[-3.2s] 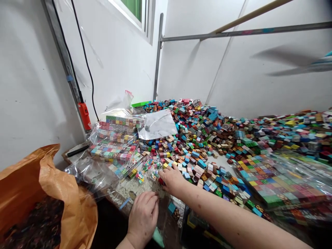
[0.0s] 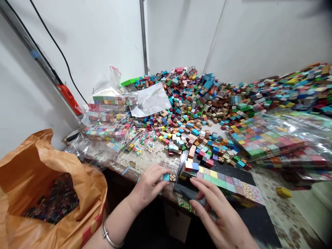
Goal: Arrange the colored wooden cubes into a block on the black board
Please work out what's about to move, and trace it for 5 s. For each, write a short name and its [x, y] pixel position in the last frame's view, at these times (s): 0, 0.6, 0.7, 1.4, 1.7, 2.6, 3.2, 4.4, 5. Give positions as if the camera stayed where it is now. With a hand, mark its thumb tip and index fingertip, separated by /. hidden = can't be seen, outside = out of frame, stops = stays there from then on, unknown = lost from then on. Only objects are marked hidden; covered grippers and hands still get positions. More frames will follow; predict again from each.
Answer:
brown patterned cube: [172, 178] [203, 180] [207, 181] outside [287, 232] [232, 191] [206, 172] hidden hidden
red cubes: hidden hidden hidden hidden hidden hidden hidden [207, 158] [211, 165]
left hand: [169, 181]/[173, 172] [192, 182]/[195, 166] [181, 178]/[184, 167] [170, 185]/[169, 175] [189, 183]/[187, 161] [173, 171]/[174, 156] [173, 174]/[170, 156] [194, 178]/[201, 164] [196, 178]/[201, 164]
right hand: [196, 203]/[191, 182] [206, 185]/[200, 174] [212, 186]/[206, 174] outside [301, 245]/[287, 222] [205, 156]/[200, 152] [196, 154]/[192, 153] [208, 162]/[206, 156] [218, 175]/[212, 164]

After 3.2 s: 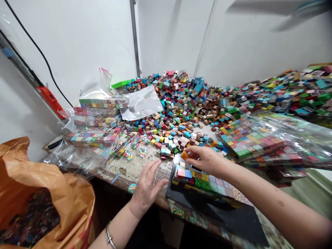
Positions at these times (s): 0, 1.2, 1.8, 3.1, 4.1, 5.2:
red cubes: hidden [199, 161] [202, 168] [199, 176] [203, 177] [203, 177]
left hand: [165, 180]/[162, 161] [186, 183]/[192, 168] [187, 183]/[192, 168] [198, 194]/[200, 171] [199, 189]/[202, 172] [197, 187]/[203, 174]
right hand: [188, 158]/[184, 156] [200, 165]/[198, 159] [209, 179]/[203, 167] [207, 189]/[198, 174] unknown

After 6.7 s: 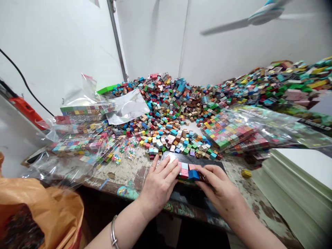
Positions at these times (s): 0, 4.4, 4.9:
left hand: [177, 178]/[184, 166] [146, 176]/[141, 154] [153, 164]/[152, 155]

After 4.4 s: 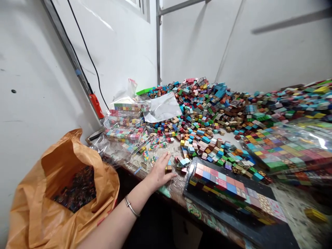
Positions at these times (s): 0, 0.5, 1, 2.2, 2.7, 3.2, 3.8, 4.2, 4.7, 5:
light blue cube: [185, 163] [183, 161] [223, 177] hidden [199, 225] [185, 224] [184, 227] [183, 225] [196, 232] outside
left hand: [176, 174]/[173, 153] [183, 165]/[183, 156] [223, 184]/[225, 160] [225, 180]/[235, 165] [178, 173]/[182, 167] [172, 179]/[177, 175] [175, 194]/[182, 191] [173, 196]/[178, 193] [172, 198]/[177, 197] [178, 200]/[184, 198]

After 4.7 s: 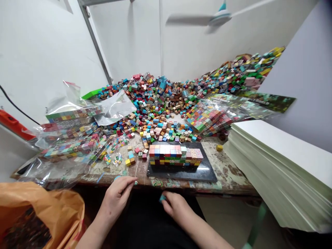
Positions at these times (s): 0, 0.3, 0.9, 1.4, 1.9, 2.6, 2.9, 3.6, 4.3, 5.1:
yellow cube: [219, 147] [219, 147] [219, 147] [198, 154] [185, 154] [185, 153] [185, 153] [185, 153] [185, 153] hidden
light blue cube: [162, 199] [218, 197] [215, 176] [212, 159] [196, 157] [196, 146] [189, 148] stops
left hand: [133, 184]/[138, 181] [139, 183]/[144, 178] [137, 183]/[141, 178] [165, 161]/[171, 149] [178, 163]/[183, 150] [177, 164]/[184, 152] [176, 163]/[184, 152] [177, 161]/[184, 152] [176, 161]/[184, 151] [185, 167]/[190, 149]
right hand: [163, 204]/[161, 206] [224, 198]/[218, 202] [217, 150]/[216, 146] [203, 158]/[201, 155] [188, 156]/[188, 152] [193, 148]/[191, 145] [192, 150]/[187, 144] [195, 141]/[196, 144] [195, 152]/[194, 144] [197, 151]/[191, 147]

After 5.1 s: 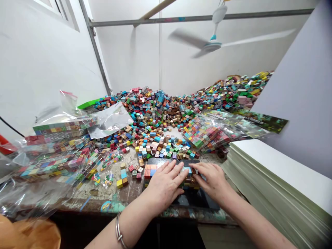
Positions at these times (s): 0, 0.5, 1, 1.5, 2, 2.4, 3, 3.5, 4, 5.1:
dark red patterned cube: hidden hidden hidden hidden hidden hidden [198, 155] [198, 155] [194, 153] [206, 173]
right hand: [196, 172]/[189, 167] [199, 179]/[195, 176] [194, 178]/[191, 174] [190, 180]/[187, 165] [188, 180]/[188, 163] [192, 188]/[188, 172] [197, 155]/[195, 154] [196, 154]/[196, 154] [191, 154]/[192, 153] [204, 176]/[203, 173]

